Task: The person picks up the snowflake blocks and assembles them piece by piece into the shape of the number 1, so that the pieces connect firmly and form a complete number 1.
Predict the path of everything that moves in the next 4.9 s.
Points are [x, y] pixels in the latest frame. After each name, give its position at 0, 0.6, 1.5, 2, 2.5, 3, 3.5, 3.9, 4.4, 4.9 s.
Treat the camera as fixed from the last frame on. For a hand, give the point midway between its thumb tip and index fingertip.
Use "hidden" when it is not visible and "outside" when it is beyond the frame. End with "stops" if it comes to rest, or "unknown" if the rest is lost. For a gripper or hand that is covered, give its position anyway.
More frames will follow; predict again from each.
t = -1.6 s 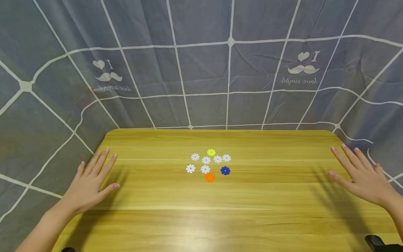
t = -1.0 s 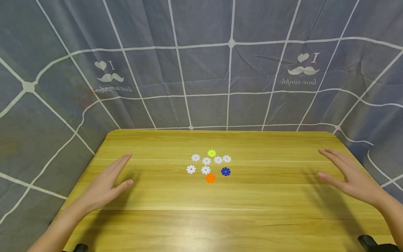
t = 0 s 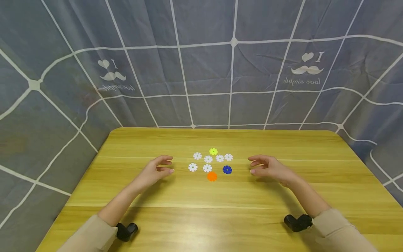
white snowflake block: [193, 167] [193, 167] [192, 167] [193, 170] [201, 179] [207, 185] [209, 187] [210, 186] [210, 188] [210, 190]
blue snowflake block: [227, 169] [227, 169] [226, 169] [227, 170] [223, 175] [220, 181] [220, 183] [217, 183] [216, 184] [215, 186]
left hand: [170, 164] [184, 165] [193, 168] [193, 171] [201, 180] [207, 185] [209, 188] [208, 186] [209, 189] [210, 190]
right hand: [248, 166] [229, 166] [223, 171] [224, 170] [221, 175] [220, 181] [218, 183] [217, 184] [217, 186] [214, 188]

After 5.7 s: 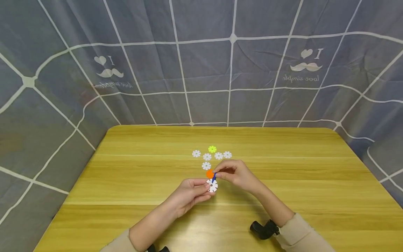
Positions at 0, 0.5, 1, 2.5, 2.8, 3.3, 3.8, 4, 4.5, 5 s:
white snowflake block: [212, 185] [212, 189] [210, 191] [207, 191] [206, 191] [206, 192] [207, 191] [209, 191] [206, 192] [205, 190]
blue snowflake block: [214, 178] [211, 180] [211, 179] [207, 179] stops
orange snowflake block: [210, 174] [210, 174] [210, 174] [211, 173] [211, 173] [213, 174] [215, 167] [213, 168] [210, 172] [209, 172]
right hand: [212, 176] [209, 178] [207, 178] [208, 176] [210, 175] [210, 173] [212, 165] [210, 166] [208, 170] [208, 170]

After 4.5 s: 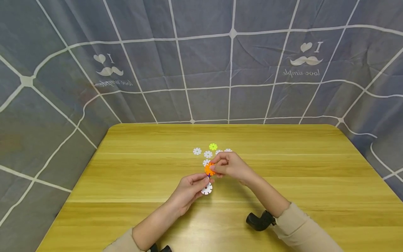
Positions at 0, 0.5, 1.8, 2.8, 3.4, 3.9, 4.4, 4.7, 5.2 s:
right hand: [209, 168] [209, 167] [208, 171] [210, 173] [220, 163] [231, 149] [226, 150] [226, 152] [229, 153]

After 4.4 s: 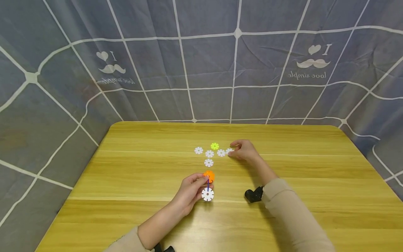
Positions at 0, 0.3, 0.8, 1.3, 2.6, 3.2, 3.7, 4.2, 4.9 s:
white snowflake block: [230, 151] [230, 151] [233, 155] [230, 158] [213, 168] [209, 170] [211, 167] [214, 166] [214, 171]
right hand: [228, 151] [227, 153] [231, 154] [228, 156] [211, 167] [205, 167] [206, 162] [210, 163] [209, 169]

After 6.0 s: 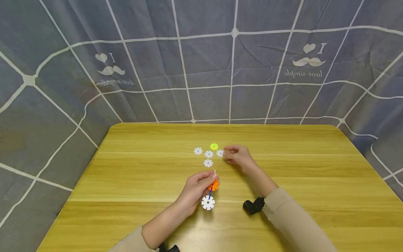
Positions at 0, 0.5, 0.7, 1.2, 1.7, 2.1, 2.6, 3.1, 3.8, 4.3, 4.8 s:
white snowflake block: [215, 174] [214, 174] [213, 173] [213, 174] [213, 175] [213, 175] [213, 178] [211, 178] [210, 178] [210, 179] [209, 181]
white snowflake block: [220, 153] [220, 152] [220, 153] [221, 160] [215, 163] [213, 167] [212, 169] [210, 169] [211, 168] [210, 170] [209, 172]
right hand: [221, 153] [218, 153] [218, 155] [217, 158] [212, 161] [209, 165] [209, 167] [208, 167] [211, 167] [210, 170] [213, 166]

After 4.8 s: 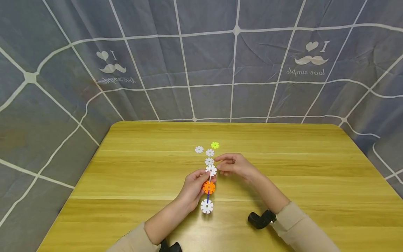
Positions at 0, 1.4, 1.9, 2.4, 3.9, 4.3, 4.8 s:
yellow-green snowflake block: [215, 145] [215, 144] [216, 143] [219, 148] [214, 160] [214, 161] [214, 163]
right hand: [214, 164] [214, 143] [214, 144] [216, 146] [212, 158] [211, 160] [209, 160]

